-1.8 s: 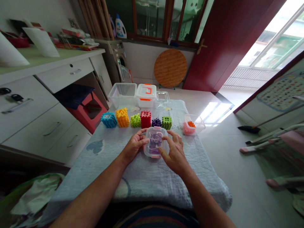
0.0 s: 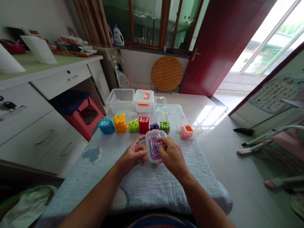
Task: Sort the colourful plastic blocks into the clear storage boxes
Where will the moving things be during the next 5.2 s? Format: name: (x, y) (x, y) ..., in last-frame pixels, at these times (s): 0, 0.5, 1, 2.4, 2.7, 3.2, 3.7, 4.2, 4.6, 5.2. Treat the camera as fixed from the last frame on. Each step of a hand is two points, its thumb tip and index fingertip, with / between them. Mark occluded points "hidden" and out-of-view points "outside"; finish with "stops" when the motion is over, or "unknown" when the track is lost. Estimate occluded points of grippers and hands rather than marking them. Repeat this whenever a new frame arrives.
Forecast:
small clear box with pink clips and purple blocks: (155, 146) (180, 111) (183, 109) (182, 115) stops
shallow clear plastic box: (160, 105) (160, 105) (160, 105) (160, 105) (160, 105) (161, 105) (165, 105) (171, 105) (152, 155) (148, 155)
clear plastic lid: (160, 102) (160, 102) (160, 102) (160, 102) (160, 102) (161, 102) (165, 102) (170, 102) (152, 153) (147, 151)
left hand: (147, 152)/(147, 137) (147, 153)/(149, 140) (146, 146)/(148, 137) (144, 145)/(148, 137) (143, 145)/(147, 137) (144, 144)/(147, 137) (141, 141)/(144, 135) (138, 139)/(142, 133) (130, 137)/(138, 132) (134, 138)/(141, 133)
right hand: (161, 146)/(155, 142) (184, 109)/(182, 105) (185, 107)/(183, 105) (174, 107)/(172, 105) (164, 110)/(164, 107) (164, 109)/(164, 107) unknown

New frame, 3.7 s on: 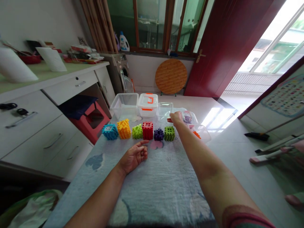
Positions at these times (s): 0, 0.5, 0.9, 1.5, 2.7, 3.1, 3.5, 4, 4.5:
shallow clear plastic box: (169, 110) (175, 111) (156, 166) (151, 165) (150, 164) (150, 166) (151, 165) (144, 160) (142, 159)
clear plastic lid: (169, 106) (175, 107) (156, 163) (151, 162) (151, 157) (152, 162) (160, 162) (201, 164) (189, 178)
left hand: (144, 149)/(147, 142) (142, 147)/(146, 140) (133, 145)/(141, 139) (136, 146)/(144, 140) (139, 153)/(143, 143) (139, 154)/(144, 145) (138, 155)/(145, 145) (132, 152)/(137, 141) (130, 151)/(135, 140)

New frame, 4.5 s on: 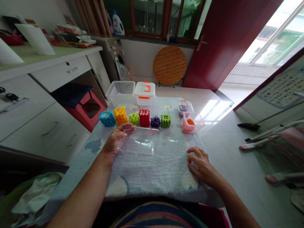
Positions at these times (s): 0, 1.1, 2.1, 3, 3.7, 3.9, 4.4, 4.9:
shallow clear plastic box: (139, 142) (144, 145) (141, 145) (145, 144) stops
green lattice block: (166, 118) (165, 117) (134, 147) (136, 146) stops
green solid-faced block: hidden hidden (164, 120) (164, 121) (153, 129) (147, 143) (146, 146) (146, 145)
left hand: (127, 135)/(131, 125) (133, 133)/(136, 127) stops
right hand: (191, 164)/(190, 164) (166, 123)/(166, 116) (136, 153)/(136, 143) (166, 127)/(166, 120) (152, 138)/(152, 128) (148, 152)/(148, 143) (149, 153)/(147, 143) (166, 126)/(165, 118)

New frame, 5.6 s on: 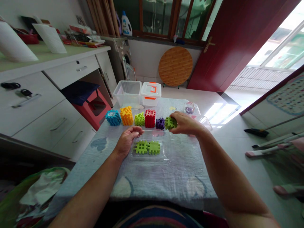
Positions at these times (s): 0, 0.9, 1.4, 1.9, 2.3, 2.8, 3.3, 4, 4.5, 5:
green lattice block: (171, 124) (160, 147) (159, 147) (158, 147) (152, 144) (157, 136) (152, 145) (157, 146) (154, 146) (161, 148)
right hand: (171, 131)/(170, 124) (163, 151)/(161, 142) (161, 150)/(159, 142) (161, 151)/(158, 141) (154, 151)/(153, 140) (159, 143)/(155, 136) (154, 150)/(154, 142) (159, 150)/(156, 142) (155, 150)/(154, 144) (179, 146)/(176, 134)

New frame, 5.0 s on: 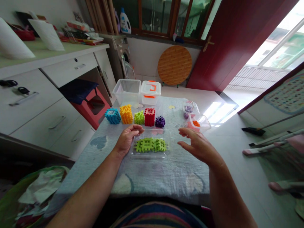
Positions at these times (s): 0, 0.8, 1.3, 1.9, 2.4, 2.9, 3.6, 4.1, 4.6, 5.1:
shallow clear plastic box: (149, 144) (150, 144) (151, 145) (151, 146) (149, 146) (149, 147) (152, 147) (154, 149) (156, 149) (162, 146)
clear plastic lid: (186, 158) (186, 155) (186, 155) (164, 138) (149, 142) (149, 143) (152, 144) (154, 146) (156, 146) (162, 143)
green lattice block: (141, 146) (141, 146) (141, 146) (141, 146) (141, 146) (141, 146) (142, 147) (144, 148) (146, 148) (152, 144)
green solid-faced block: (153, 146) (153, 146) (153, 146) (153, 146) (153, 146) (153, 146) (156, 147) (157, 149) (159, 149) (164, 146)
green lattice block: (161, 145) (161, 145) (161, 145) (161, 145) (161, 145) (161, 145) (163, 146) (165, 148) (166, 148) (171, 147)
left hand: (139, 132)/(141, 128) (140, 131)/(142, 128) (141, 132)/(142, 129) (134, 126)/(145, 126) (132, 124)/(144, 124) (141, 130)/(142, 127) (142, 131)/(143, 133) (141, 129)/(145, 133) (144, 132)/(146, 132) (143, 132)/(147, 129)
right hand: (178, 143)/(176, 132) (186, 165)/(187, 139) (189, 166)/(186, 152) (177, 133)/(169, 130) (150, 129)/(147, 130) (159, 129)/(158, 127) (169, 141)/(172, 146) (173, 143)/(177, 148) (175, 144)/(178, 149) (181, 144)/(186, 150)

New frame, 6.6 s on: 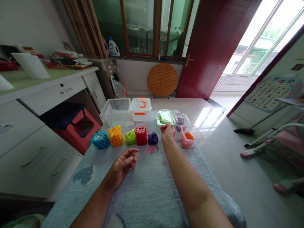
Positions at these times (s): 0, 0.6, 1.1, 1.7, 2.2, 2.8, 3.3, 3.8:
white-lidded box with orange handle: (141, 108) (141, 108) (141, 108) (141, 107) (144, 105) (168, 131) (149, 177) (146, 172)
left hand: (133, 157)/(138, 151) (131, 152)/(134, 147) (129, 147)/(132, 142) (141, 107)/(141, 106) (142, 109)/(142, 107) (149, 138)/(147, 132) (122, 173)/(127, 165) (117, 162)/(121, 156)
right hand: (168, 123)/(169, 125) (168, 118)/(169, 122) (160, 122)/(163, 124) (147, 108)/(150, 108) (150, 109)/(151, 108) (176, 164)/(170, 155) (183, 160)/(177, 159) (174, 162)/(172, 156)

